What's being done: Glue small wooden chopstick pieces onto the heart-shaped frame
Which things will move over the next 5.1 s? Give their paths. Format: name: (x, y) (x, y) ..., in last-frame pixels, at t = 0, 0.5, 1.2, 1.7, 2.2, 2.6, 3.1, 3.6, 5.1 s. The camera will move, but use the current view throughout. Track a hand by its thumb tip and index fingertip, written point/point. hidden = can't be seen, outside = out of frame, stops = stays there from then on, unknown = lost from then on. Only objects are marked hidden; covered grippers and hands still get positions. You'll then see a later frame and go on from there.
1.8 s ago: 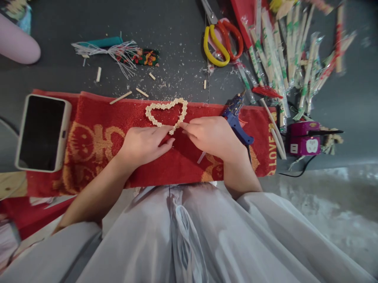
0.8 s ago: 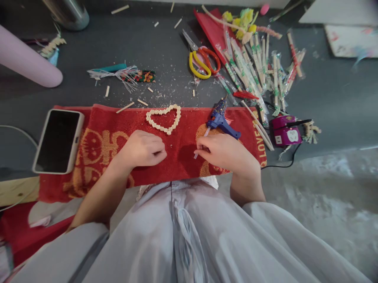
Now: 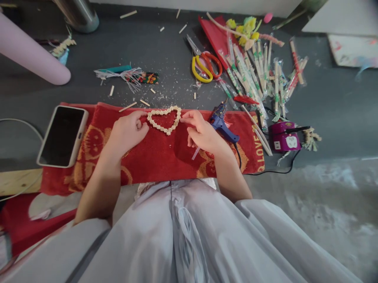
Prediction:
blue hot glue gun: (218, 120) (218, 120) (218, 120) (218, 120) (218, 120) (219, 121) (227, 119) hidden (205, 141)
left hand: (145, 126)/(147, 117) (151, 129)/(151, 113) (151, 126)/(149, 108) (153, 130)/(153, 113) (152, 125)/(152, 111) (170, 137)/(169, 129) (170, 136)/(170, 131) (170, 136)/(171, 133) (173, 137)/(170, 136)
right hand: (191, 131)/(184, 122) (187, 126)/(183, 112) (187, 121)/(183, 109) (189, 124)/(192, 115) (212, 119)/(213, 123) (219, 133)/(225, 122) (228, 133)/(230, 122) unknown

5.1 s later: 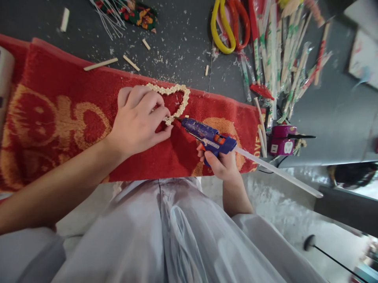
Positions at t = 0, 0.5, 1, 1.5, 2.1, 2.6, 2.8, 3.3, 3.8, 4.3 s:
blue hot glue gun: (210, 137) (210, 136) (209, 136) (211, 137) (207, 136) (224, 121) (229, 117) (233, 107) stops

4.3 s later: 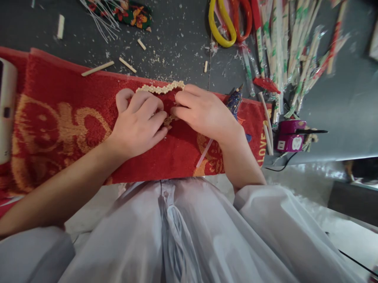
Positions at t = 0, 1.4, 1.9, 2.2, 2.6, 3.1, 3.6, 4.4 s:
right hand: (173, 110)/(177, 121) (173, 108)/(180, 119) (176, 108)/(176, 117) (179, 113)/(178, 120) (176, 115)/(182, 124) stops

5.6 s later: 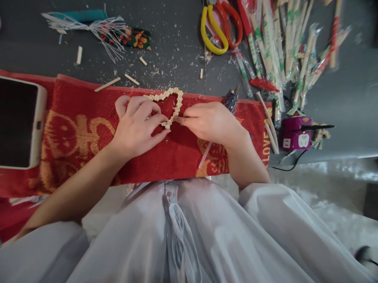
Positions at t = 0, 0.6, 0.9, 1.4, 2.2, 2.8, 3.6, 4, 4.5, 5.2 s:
left hand: (167, 128)/(166, 123) (168, 128)/(169, 124) (168, 128)/(169, 124) (155, 121)/(158, 113) (151, 121)/(135, 101) (148, 119)/(138, 103) (147, 120)/(139, 96) (153, 125)/(155, 110) (149, 124)/(155, 113) (132, 138)/(140, 122)
right hand: (182, 122)/(179, 125) (181, 123)/(183, 129) (180, 123)/(184, 129) (183, 121)/(179, 125) (177, 120)/(174, 80) (180, 118)/(175, 76) (185, 114)/(180, 83) (168, 132)/(166, 120) (167, 132)/(165, 123) (184, 156)/(173, 125)

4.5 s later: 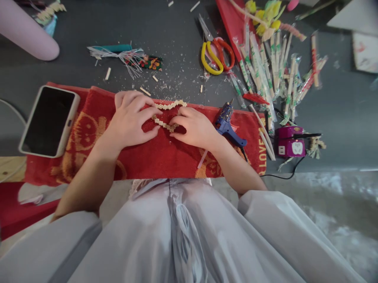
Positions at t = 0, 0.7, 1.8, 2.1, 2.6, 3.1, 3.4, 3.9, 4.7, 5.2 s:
heart-shaped wooden frame: (168, 116) (168, 114) (168, 114) (168, 114) (168, 114) (168, 114) (168, 114) (167, 116) (172, 101) (174, 105)
left hand: (157, 125)/(162, 117) (142, 137)/(149, 125) (163, 156)/(170, 135) (165, 156)/(170, 137) (166, 157)/(172, 141) (159, 151)/(168, 148) (140, 117)/(141, 111) (153, 110)/(150, 112) (149, 100)/(146, 93) (152, 109)/(151, 103)
right hand: (171, 134)/(170, 127) (185, 155)/(177, 129) (177, 164)/(175, 131) (176, 166)/(173, 135) (178, 169)/(173, 140) (189, 145)/(191, 149) (194, 114)/(188, 110) (182, 104)/(183, 107) (190, 98)/(190, 92) (196, 112)/(188, 109)

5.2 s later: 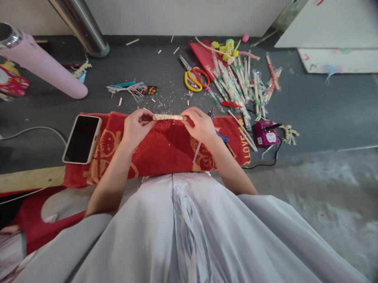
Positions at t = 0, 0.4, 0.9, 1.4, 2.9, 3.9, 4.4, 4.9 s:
heart-shaped wooden frame: (169, 117) (170, 129) stops
left hand: (154, 122)/(153, 117) (157, 138)/(156, 132) (152, 138)/(157, 136) (158, 143)/(165, 141) (156, 142)/(162, 141) (164, 139)/(163, 142) (163, 136)/(163, 140) (164, 139)/(164, 140)
right hand: (185, 120)/(180, 118) (186, 131)/(180, 132) (191, 136)/(181, 136) (188, 139)/(182, 141) (181, 141)/(178, 143) (207, 128)/(210, 131) (211, 124)/(212, 127) (228, 119)/(225, 122)

